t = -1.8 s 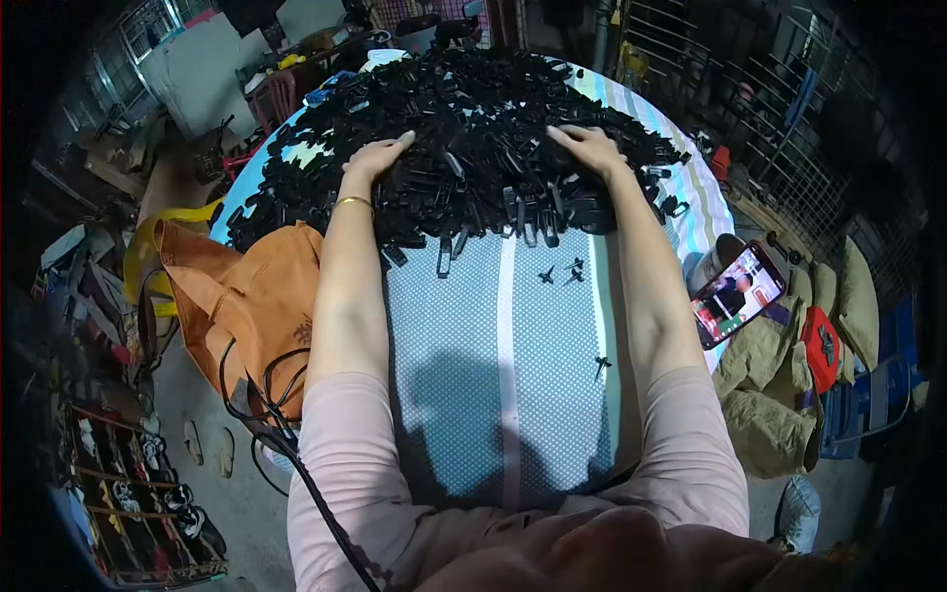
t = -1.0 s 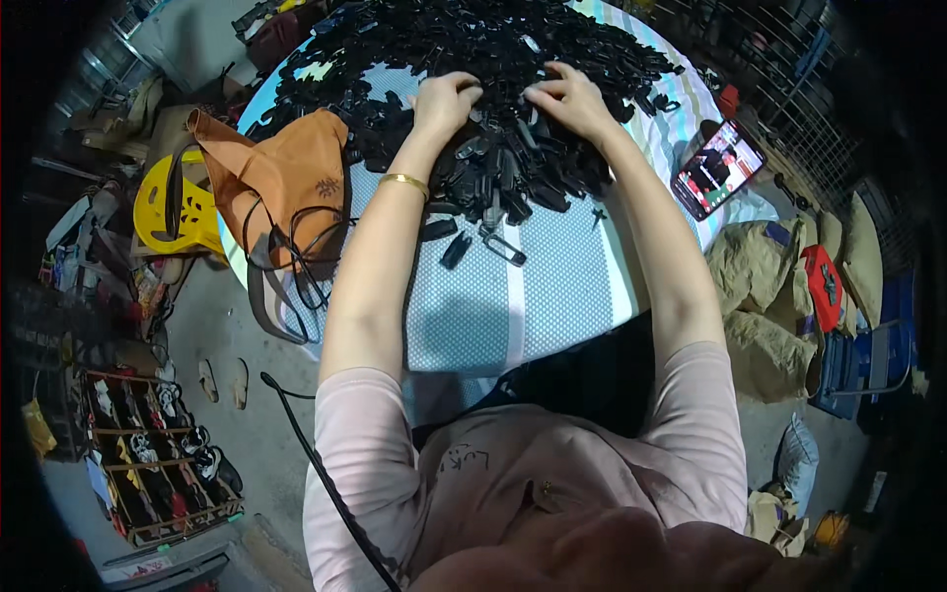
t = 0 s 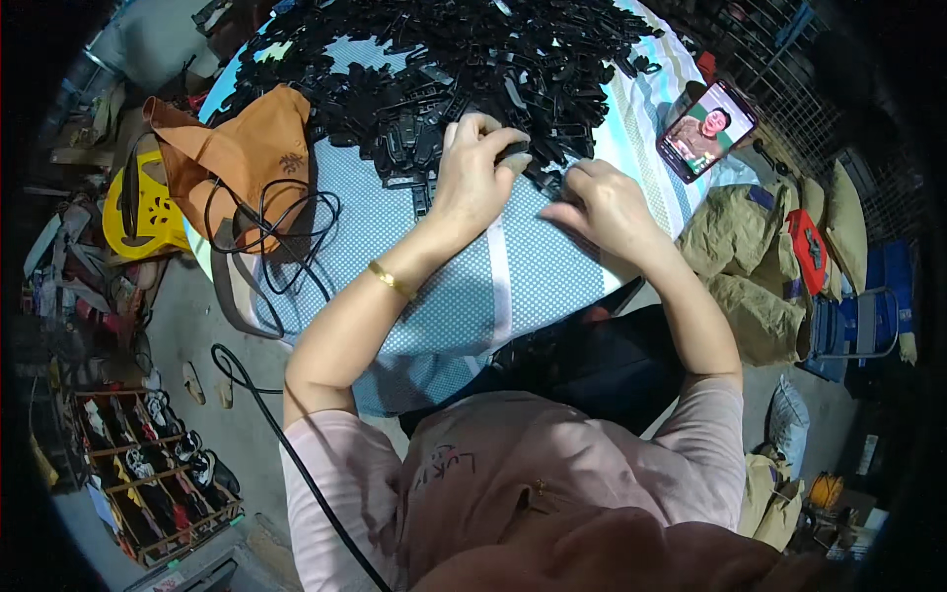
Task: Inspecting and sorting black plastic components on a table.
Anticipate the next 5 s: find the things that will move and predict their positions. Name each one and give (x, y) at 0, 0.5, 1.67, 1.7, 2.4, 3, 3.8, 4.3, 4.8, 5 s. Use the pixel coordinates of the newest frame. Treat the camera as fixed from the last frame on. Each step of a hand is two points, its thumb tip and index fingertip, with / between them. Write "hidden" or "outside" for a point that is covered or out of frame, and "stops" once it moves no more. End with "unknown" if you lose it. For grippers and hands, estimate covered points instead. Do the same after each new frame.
black plastic clip: hidden (527, 169) (518, 179) (512, 177) (529, 170) (524, 176) (545, 289) stops
left hand: (511, 152)/(513, 133) (522, 169)/(533, 161) (513, 193)/(517, 161) (507, 192)/(514, 162) (522, 171)/(527, 148) (517, 168)/(531, 157) (532, 171)/(532, 156) (532, 168)/(536, 141) (521, 162)/(536, 146) (521, 159)/(539, 148)
right hand: (559, 204)/(576, 190) (565, 191)/(557, 134) (539, 191)/(532, 175) (539, 192)/(532, 179) (525, 196)/(539, 167) (541, 204)/(538, 182) (594, 143)/(595, 125) (541, 165)/(543, 138) (527, 182)/(544, 153) (524, 199)/(536, 185)

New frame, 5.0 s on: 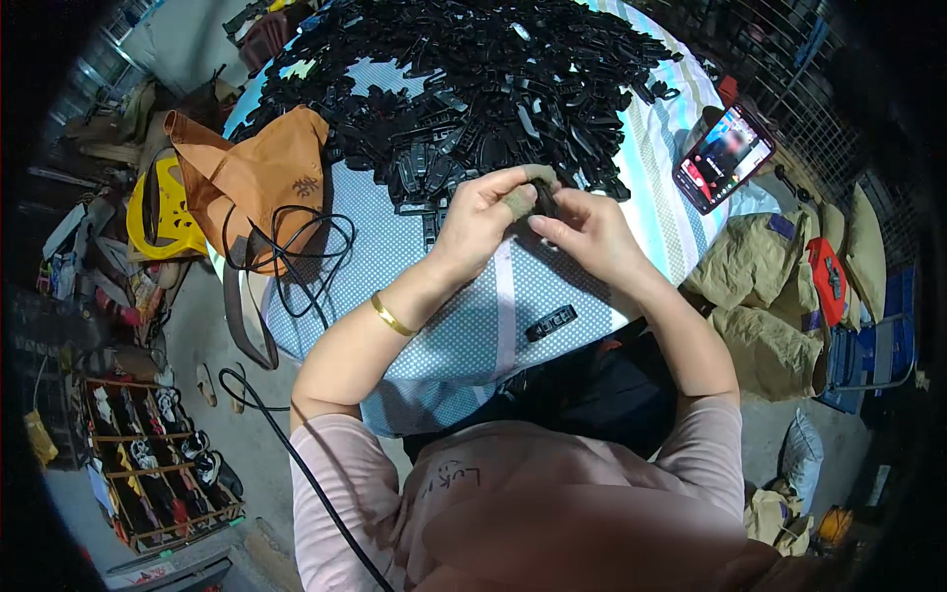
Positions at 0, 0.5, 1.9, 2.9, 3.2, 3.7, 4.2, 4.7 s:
black plastic clip: (542, 197) hidden (579, 289) stops
black plastic clip: hidden hidden (539, 189) (548, 202) (558, 210) (565, 218) (545, 270) (530, 304)
left hand: (528, 188)/(548, 177) (567, 268)/(582, 243) (544, 210)/(535, 180) (531, 202)/(552, 182) (540, 210)/(561, 195) (563, 219)/(571, 201) (597, 279)/(604, 270) (519, 277)/(519, 243)
right hand: (533, 229)/(547, 215) (611, 180)/(614, 169) (552, 210)/(547, 182) (539, 227)/(551, 211) (544, 233)/(563, 224) (557, 250)/(573, 140) (562, 287)/(549, 207) (583, 212)/(581, 191)

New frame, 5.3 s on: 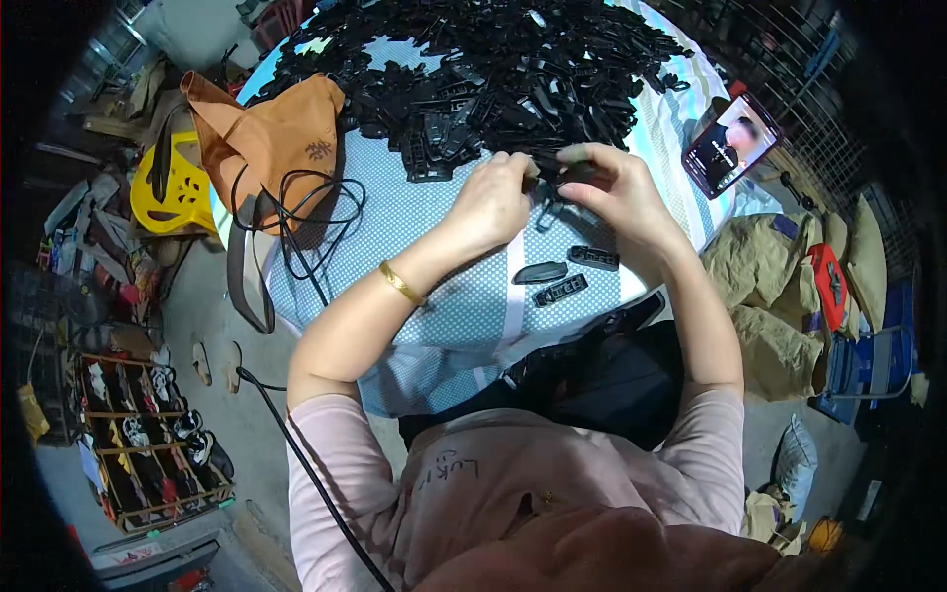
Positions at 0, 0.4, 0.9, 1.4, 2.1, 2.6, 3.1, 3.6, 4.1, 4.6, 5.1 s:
black plastic clip: hidden (502, 165) (533, 167) (539, 161) (548, 181) (526, 249) stops
black plastic clip: hidden hidden hidden hidden hidden hidden hidden (514, 181) (546, 165) (540, 168) (549, 194)
left hand: (520, 194)/(523, 172) (504, 185)/(507, 156) (532, 179)/(533, 139) (531, 179)/(534, 147) (529, 187)/(545, 168) (539, 195)/(527, 178) (536, 191)/(549, 168) (519, 189)/(527, 167) (536, 180)/(545, 147) (533, 175)/(538, 149) (534, 185)/(552, 173)
right hand: (562, 191)/(558, 154) (571, 176)/(567, 153) (548, 189)/(546, 156) (547, 190)/(551, 161) (533, 207)/(546, 187) (571, 209)/(565, 193) (535, 399)/(518, 359) (597, 449)/(575, 450) (566, 167)/(551, 150) (553, 177)/(558, 161) (529, 215)/(542, 210)

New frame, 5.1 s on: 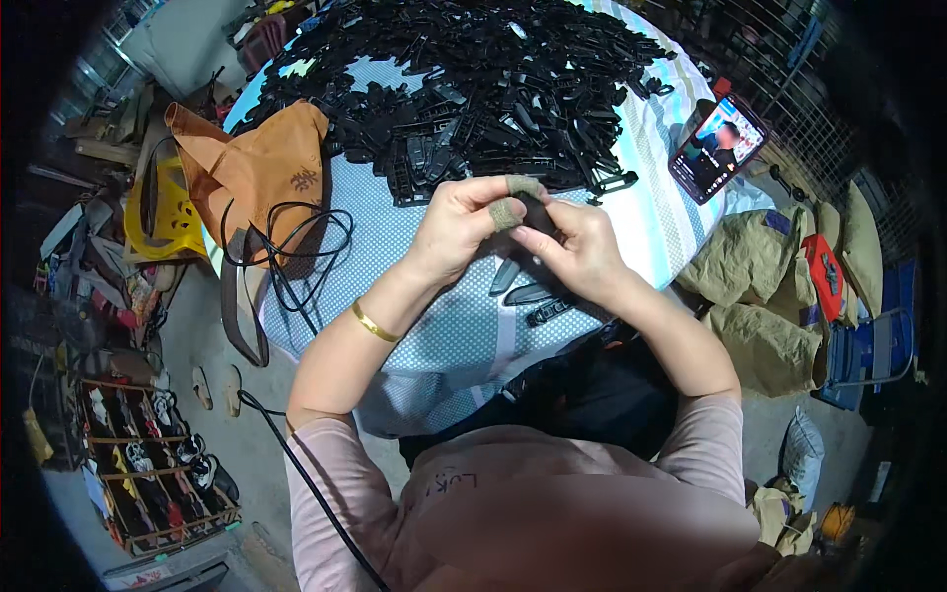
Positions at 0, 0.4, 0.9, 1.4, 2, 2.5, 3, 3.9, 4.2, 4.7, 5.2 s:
black plastic clip: (534, 213) (535, 238) (535, 268) stops
black plastic clip: hidden hidden hidden (548, 170) (541, 167) (540, 179) (545, 188) (517, 224) (508, 236) stops
left hand: (518, 207)/(536, 193) (531, 220)/(536, 178) (559, 204)/(559, 175) (543, 177)/(539, 158) (515, 170)/(521, 153) (540, 198)/(542, 167) (528, 182)/(541, 163) (532, 200)/(526, 179) (517, 188)/(521, 158) (526, 192)/(527, 151) (526, 189)/(533, 165)
right hand: (515, 236)/(528, 230) (572, 185)/(570, 159) (617, 181)/(598, 159) (617, 163)/(614, 147) (559, 172)/(547, 158) (558, 181)/(549, 163) (539, 217)/(543, 197) (576, 202)/(582, 187) (561, 185)/(566, 167) (551, 188)/(550, 181) (553, 184)/(550, 184)

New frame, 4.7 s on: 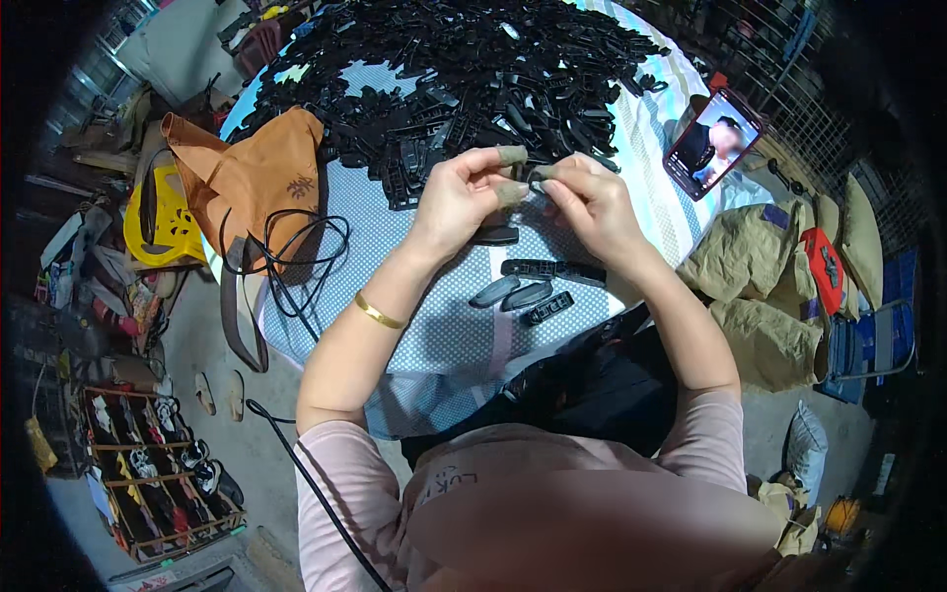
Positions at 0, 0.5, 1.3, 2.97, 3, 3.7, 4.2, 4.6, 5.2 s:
black plastic clip: (527, 175) (529, 176) hidden (562, 236) stops
black plastic clip: hidden hidden hidden (527, 185) (527, 185) (530, 187) (542, 190) (533, 239) (546, 258)
left hand: (520, 192)/(520, 152) (519, 189)/(527, 165) (533, 237)/(545, 210) (511, 183)/(526, 167) (512, 182)/(526, 167) (524, 179)/(538, 161) (523, 189)/(541, 172) (538, 236)/(545, 209) (534, 183)/(542, 161)
right hand: (545, 188)/(544, 181) (547, 184)/(544, 184) (576, 208)/(566, 180) (555, 171)/(550, 154) (558, 170)/(552, 152) (539, 189)/(540, 165) (522, 217)/(529, 207) (600, 177)/(589, 157) (595, 173)/(584, 153)

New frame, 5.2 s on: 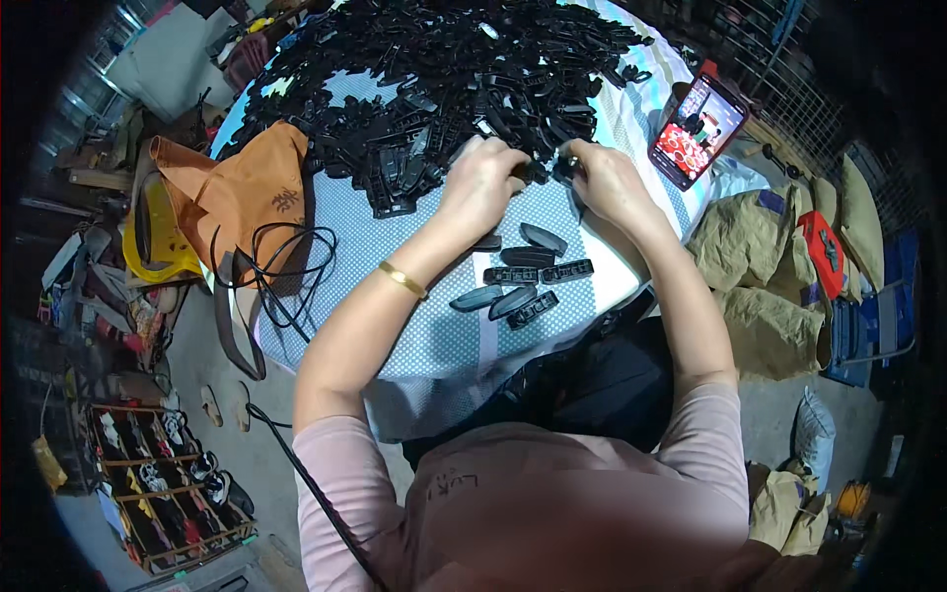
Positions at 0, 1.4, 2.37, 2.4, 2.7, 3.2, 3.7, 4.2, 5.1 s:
black plastic clip: (530, 172) (526, 173) (523, 243) stops
black plastic clip: hidden hidden (545, 162) (544, 162) (538, 157) (533, 148) (533, 147) (529, 167) (472, 251)
left hand: (516, 183)/(522, 161) (507, 169)/(523, 152) (543, 170)/(541, 155) (544, 165)/(542, 146) (525, 147)/(541, 150) (520, 160)/(519, 129) (522, 154)/(528, 129) (517, 160)/(533, 150) (420, 183)/(408, 151)
right hand: (578, 170)/(565, 150) (519, 201)/(525, 186) (575, 149)/(577, 128) (574, 143)/(574, 115) (568, 132)/(569, 120) (549, 147)/(542, 146) (547, 153)/(547, 143) (520, 188)/(531, 184) (457, 147)/(437, 121)

